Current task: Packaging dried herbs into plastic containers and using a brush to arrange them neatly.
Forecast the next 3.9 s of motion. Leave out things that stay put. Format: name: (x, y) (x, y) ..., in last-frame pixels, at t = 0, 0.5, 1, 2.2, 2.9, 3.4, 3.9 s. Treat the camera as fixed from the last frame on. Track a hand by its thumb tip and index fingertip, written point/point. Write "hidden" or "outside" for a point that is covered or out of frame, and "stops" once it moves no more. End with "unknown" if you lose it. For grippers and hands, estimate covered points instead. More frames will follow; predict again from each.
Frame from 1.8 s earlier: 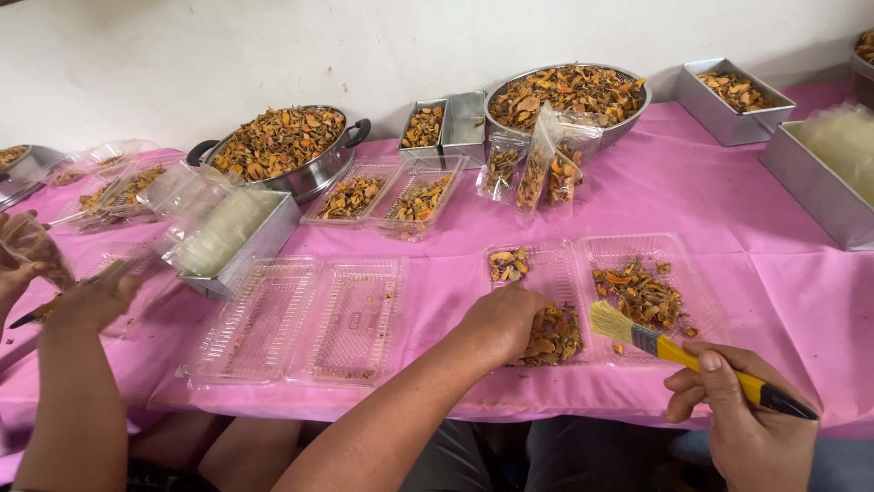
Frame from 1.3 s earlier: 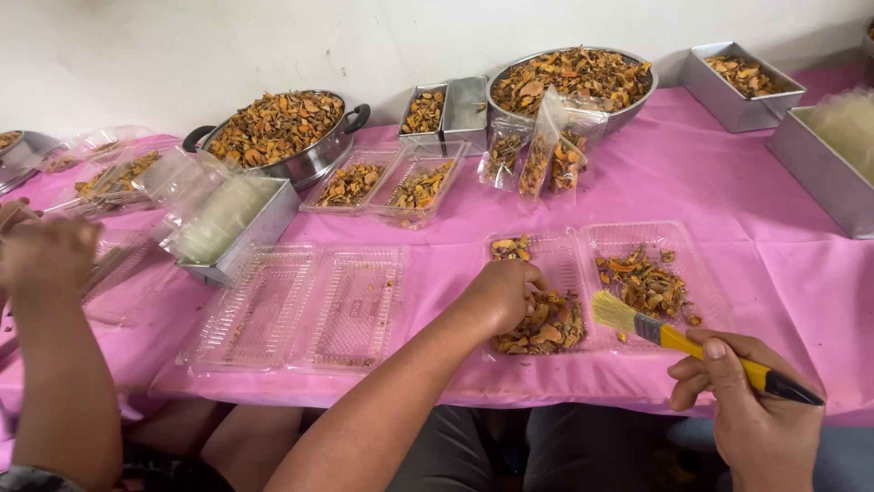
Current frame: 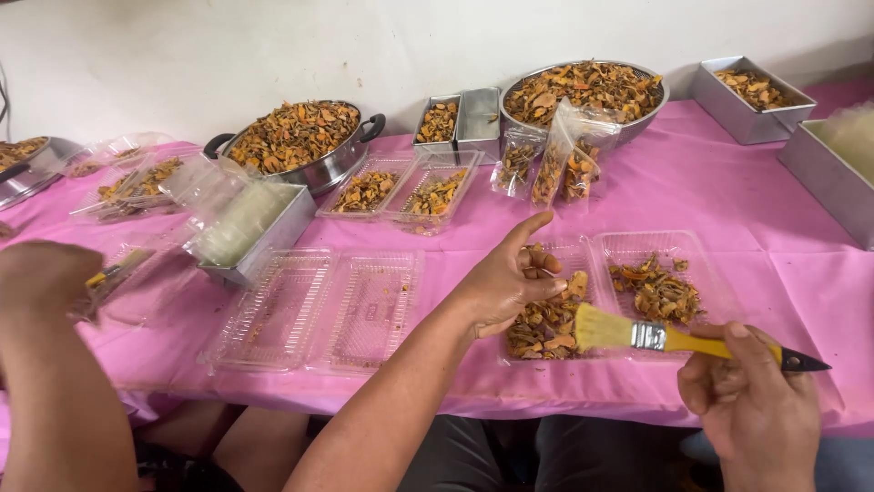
yellow-handled paintbrush: (686, 342) (748, 314) (747, 327) (740, 326) (711, 326) (647, 335) (675, 313)
left hand: (560, 293)/(551, 219) (528, 247)/(544, 212) (569, 250)/(564, 252) (535, 311)/(553, 323) (537, 306)/(555, 314) (559, 286)/(559, 288) (562, 288)/(568, 282)
right hand: (730, 324)/(708, 344) (814, 325)/(775, 319) (807, 336)/(768, 330) (799, 334)/(762, 326) (765, 330)/(729, 331) (681, 334)/(660, 329) (714, 315)/(684, 317)

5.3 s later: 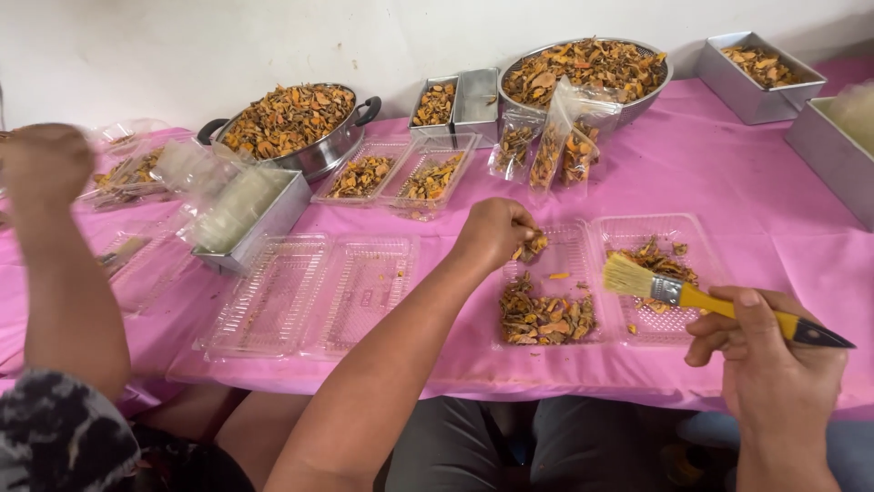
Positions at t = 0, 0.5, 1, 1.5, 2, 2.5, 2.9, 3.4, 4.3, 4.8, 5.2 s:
yellow-handled paintbrush: (705, 301) (731, 313) (725, 315) (702, 289) (712, 320) (705, 324) (652, 315) (631, 303) (623, 309) stops
left hand: (530, 234)/(534, 237) (525, 249)/(537, 247) (557, 290)/(555, 294) (571, 282)/(574, 278) (522, 230)/(531, 237) (520, 284)/(523, 282) (527, 290)/(527, 304) (523, 293)/(531, 304) (524, 296)/(562, 300) (558, 299)/(566, 312) (543, 286)/(570, 292)
right hand: (743, 290)/(714, 295) (770, 304)/(742, 308) (767, 313)/(744, 312) (737, 291)/(708, 290) (758, 314)/(725, 312) (748, 318)/(717, 315) (640, 356)/(644, 329) (598, 352)/(612, 322) (590, 353)/(602, 326) stops

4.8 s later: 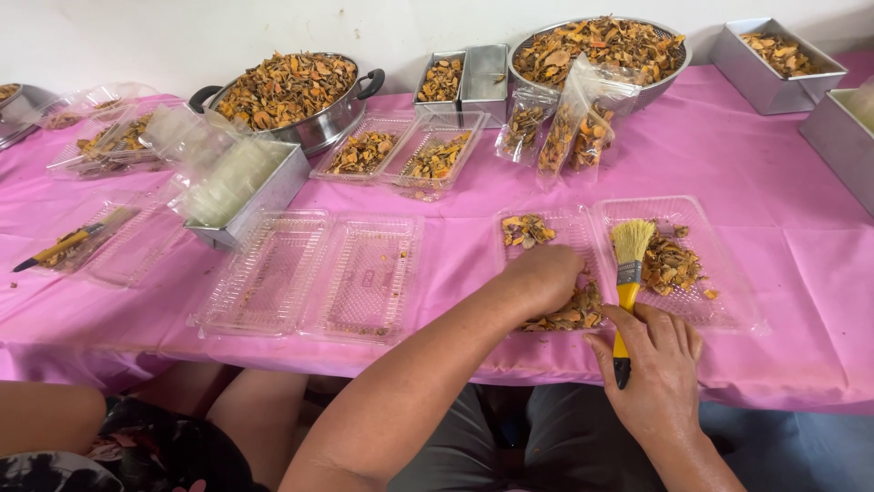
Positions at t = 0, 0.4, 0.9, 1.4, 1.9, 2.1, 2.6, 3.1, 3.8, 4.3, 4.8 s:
yellow-handled paintbrush: (627, 295) (625, 299) (625, 298) (626, 297) (631, 297) (632, 299) (635, 303) (674, 304) (665, 317) (667, 324) (681, 316)
bright orange dried herb slice: hidden hidden hidden hidden hidden hidden hidden (574, 282) (569, 272) stops
left hand: (561, 285)/(569, 298) (547, 271)/(574, 278) (540, 275)/(550, 291) (558, 301)/(573, 319) (541, 315)/(544, 329) (549, 313)/(552, 326) (539, 314)/(545, 324) (564, 275)/(572, 280) (561, 270)/(569, 265) stops
right hand: (593, 339)/(605, 311) (593, 340)/(605, 313) (595, 340)/(605, 315) (597, 340)/(606, 312) (605, 339)/(611, 312) (607, 339)/(611, 314) (614, 342)/(615, 316) (660, 339)/(665, 311) (671, 348)/(664, 317) (683, 342)/(673, 312) (699, 346)/(688, 311)

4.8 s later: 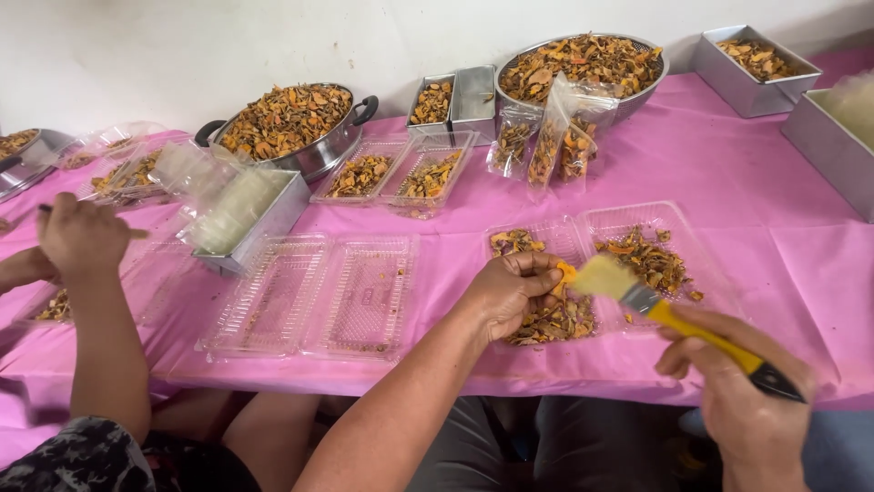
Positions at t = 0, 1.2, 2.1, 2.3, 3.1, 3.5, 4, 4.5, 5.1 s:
yellow-handled paintbrush: (672, 317) (724, 305) (721, 313) (701, 315) (693, 320) (693, 322) (643, 331) (682, 314) (662, 319)
bright orange dried herb slice: (564, 273) (530, 224) (543, 240) (543, 244) (543, 244) (543, 244) hidden hidden hidden
left hand: (560, 276)/(563, 266) (522, 233)/(526, 222) (527, 280)/(539, 290) (518, 297)/(530, 311) (517, 307)/(537, 310) (522, 291)/(542, 301) (560, 284)/(566, 258) (562, 296)/(566, 268) (564, 301)/(571, 242)
right hand: (691, 346)/(678, 312) (755, 335)/(732, 299) (734, 340)/(731, 305) (716, 343)/(713, 308) (709, 347)/(704, 308) (709, 349)/(702, 309) (660, 358)/(649, 324) (695, 346)/(684, 309) (682, 337)/(673, 308)

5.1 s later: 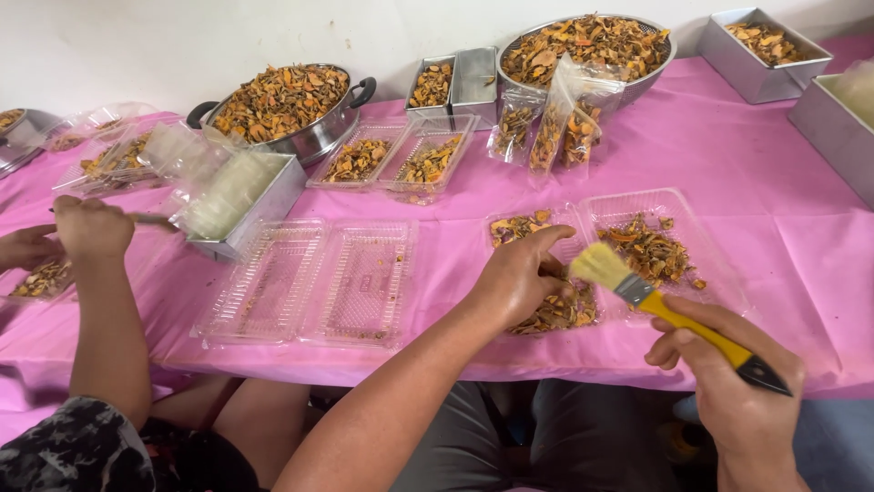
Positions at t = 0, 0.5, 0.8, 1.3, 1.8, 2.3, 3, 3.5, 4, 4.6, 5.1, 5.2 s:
yellow-handled paintbrush: (664, 309) (661, 322) (687, 304) (696, 304) (745, 298) (747, 312) (710, 322) (690, 321) (672, 315) (636, 315) (637, 321) (671, 298)
left hand: (564, 290)/(572, 230) (569, 302)/(566, 239) (573, 279)/(565, 233) (566, 257)/(565, 235) (552, 237)/(546, 215) (563, 214)/(562, 225) (527, 294)/(545, 304) (540, 298)/(549, 300) (537, 286)/(554, 297) (553, 276)/(559, 264) (552, 281)/(563, 266) (565, 286)/(571, 273)
right hand: (684, 327)/(675, 298) (689, 333)/(676, 306) (701, 327)/(691, 300) (704, 343)/(698, 307) (759, 334)/(764, 299) (762, 337)/(763, 311) (727, 344)/(721, 314) (708, 348)/(701, 314) (689, 340)/(680, 310) (653, 340)/(644, 314) (656, 344)/(645, 317) (677, 324)/(671, 296)

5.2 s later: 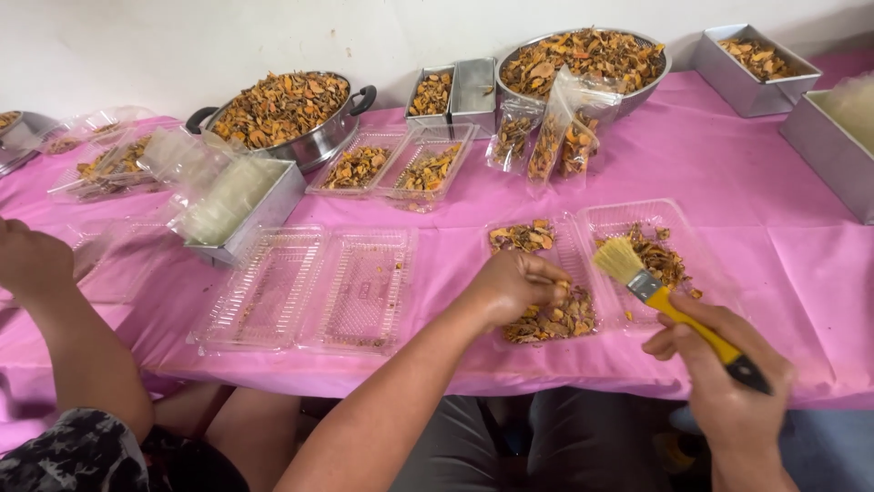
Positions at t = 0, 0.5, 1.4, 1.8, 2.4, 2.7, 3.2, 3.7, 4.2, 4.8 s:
yellow-handled paintbrush: (669, 303) (653, 305) (665, 321) (703, 322) (701, 326) (695, 328) (698, 327) (693, 325) (690, 329) (650, 343)
left hand: (564, 291)/(570, 278) (554, 292)/(564, 238) (536, 239)/(533, 215) (519, 232)/(532, 231) (502, 256)/(531, 243) (517, 278)/(517, 282) (561, 315)/(561, 312) (546, 314)/(563, 317) (554, 297)/(574, 303) (562, 305)/(566, 282)
right hand: (674, 330)/(669, 302) (668, 324)/(662, 298) (677, 348)/(668, 316) (716, 343)/(707, 319) (715, 346)/(705, 319) (708, 350)/(700, 320) (711, 349)/(703, 319) (708, 348)/(700, 319) (704, 351)/(696, 324) (669, 351)/(655, 330)

